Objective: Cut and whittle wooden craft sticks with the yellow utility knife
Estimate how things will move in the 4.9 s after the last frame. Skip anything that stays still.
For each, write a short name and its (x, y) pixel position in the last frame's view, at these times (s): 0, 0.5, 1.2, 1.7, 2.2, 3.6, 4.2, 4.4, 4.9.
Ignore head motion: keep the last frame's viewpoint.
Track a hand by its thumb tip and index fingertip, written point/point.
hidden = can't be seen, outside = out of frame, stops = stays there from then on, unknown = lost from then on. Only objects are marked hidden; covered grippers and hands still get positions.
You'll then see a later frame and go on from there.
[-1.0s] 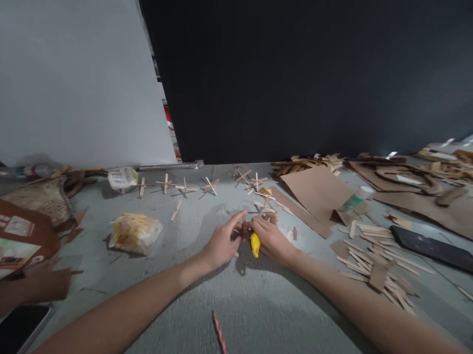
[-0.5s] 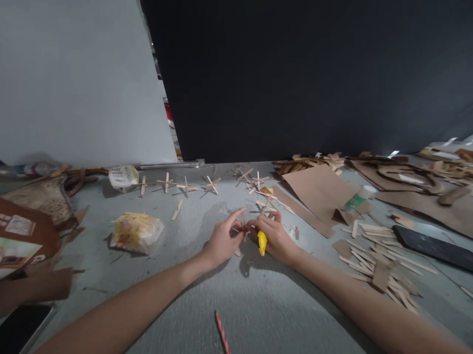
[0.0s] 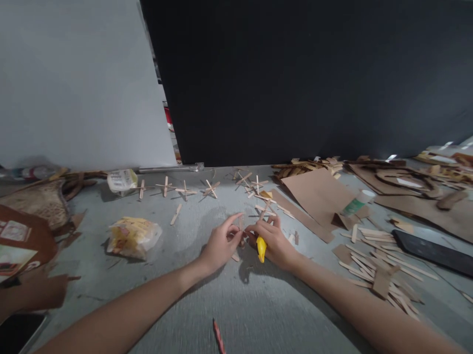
small wooden craft stick piece: (241, 231) (240, 231) (241, 227) (240, 226) (238, 227) (227, 221) (228, 220) stops
left hand: (246, 232)/(244, 214) (246, 232)/(245, 216) (246, 231)/(244, 217) (245, 229)/(242, 216) (242, 228)/(237, 217) (237, 222)/(233, 214) (236, 220)/(236, 209) stops
right hand: (250, 232)/(244, 234) (249, 235)/(246, 237) (250, 234)/(245, 237) (250, 234)/(246, 237) (252, 234)/(244, 235) (252, 243)/(243, 227) (254, 242)/(247, 225) (254, 242)/(248, 226) (251, 245)/(244, 233)

